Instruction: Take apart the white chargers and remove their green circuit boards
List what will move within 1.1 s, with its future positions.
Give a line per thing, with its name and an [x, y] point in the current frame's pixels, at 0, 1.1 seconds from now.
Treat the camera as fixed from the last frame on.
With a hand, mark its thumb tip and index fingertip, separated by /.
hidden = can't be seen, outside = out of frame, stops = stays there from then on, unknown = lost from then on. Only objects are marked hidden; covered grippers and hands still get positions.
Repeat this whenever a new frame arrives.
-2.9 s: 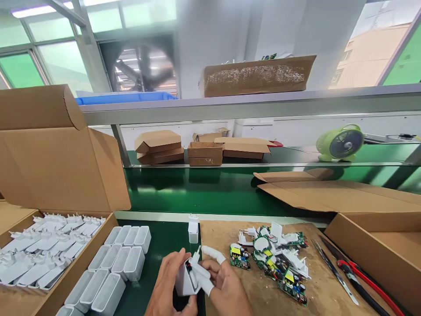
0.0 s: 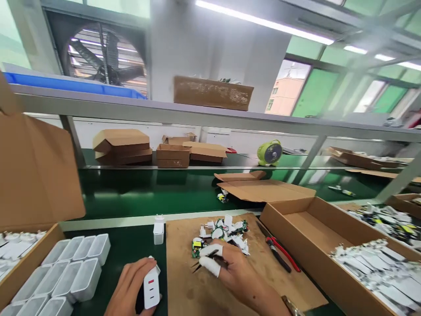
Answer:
white USB charger: [151, 286] [158, 275]
metal tweezers: [203, 261] [168, 277]
left hand: [150, 288]/[156, 263] [159, 281]/[161, 255]
right hand: [202, 257]/[203, 265] [180, 282]/[164, 287]

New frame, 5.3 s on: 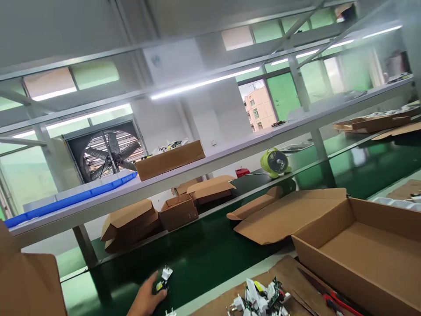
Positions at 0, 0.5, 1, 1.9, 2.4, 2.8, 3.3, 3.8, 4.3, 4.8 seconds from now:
green circuit board with white plug cap: [163, 281] [149, 263] outside outside outside outside outside outside outside outside
left hand: [166, 288]/[164, 275] [155, 273]/[149, 261] outside outside outside outside outside outside outside outside

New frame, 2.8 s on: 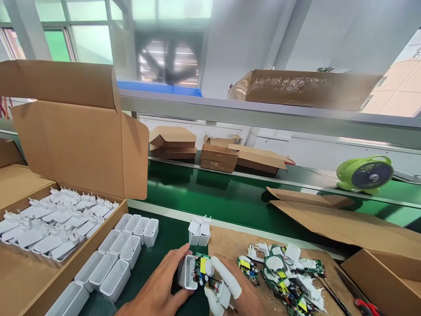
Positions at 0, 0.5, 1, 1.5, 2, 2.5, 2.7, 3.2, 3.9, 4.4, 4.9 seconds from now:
green circuit board with white plug cap: [205, 270] [200, 277] [202, 275] [202, 275] [194, 290] [191, 273] [190, 271] [198, 260] [195, 264] [193, 268] [189, 265]
white charger shell: [188, 272] [187, 275] [187, 275] [187, 275] [196, 278] [198, 281] [197, 282] [195, 282] [194, 280] [193, 279] [189, 280]
left hand: [185, 285]/[189, 244] [182, 283]/[191, 248] [180, 284]/[190, 249] [181, 285]/[189, 249] [187, 305]/[195, 254] [191, 274]/[195, 269] [193, 255]/[192, 259] [199, 239]/[199, 240] [176, 249]/[184, 240] [184, 256]/[185, 260] [180, 251]/[181, 261]
right hand: [219, 284]/[211, 258] [219, 302]/[205, 263] [216, 295]/[206, 257] [214, 291]/[207, 253] [200, 314]/[200, 271] [220, 304]/[194, 278] [225, 311]/[200, 279] [221, 298]/[203, 280] unknown

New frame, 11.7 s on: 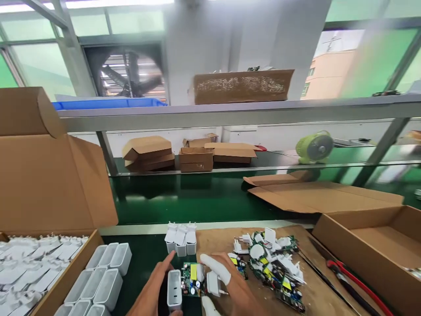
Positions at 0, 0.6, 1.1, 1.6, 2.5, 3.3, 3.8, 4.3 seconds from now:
white charger shell: [174, 289] [175, 285] [176, 286] [176, 287] hidden [181, 296] [178, 295] [179, 291]
green circuit board with white plug cap: [195, 278] [189, 285] [190, 285] [189, 286] hidden [176, 280] [177, 283] [176, 278]
left hand: [171, 308]/[173, 252] [170, 297]/[173, 252] stops
right hand: [216, 296]/[201, 255] [207, 297]/[191, 272] [209, 297]/[195, 281] [210, 307]/[200, 303] outside/[193, 273] [202, 314]/[182, 301] [193, 308]/[178, 292] [198, 310]/[177, 292]

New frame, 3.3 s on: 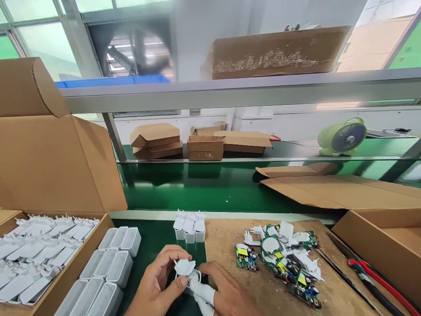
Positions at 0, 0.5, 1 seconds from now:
left hand: [184, 275]/[188, 259] [184, 274]/[191, 269] [179, 278]/[183, 250]
right hand: [211, 303]/[191, 289] [202, 297]/[187, 280] [207, 298]/[186, 280]

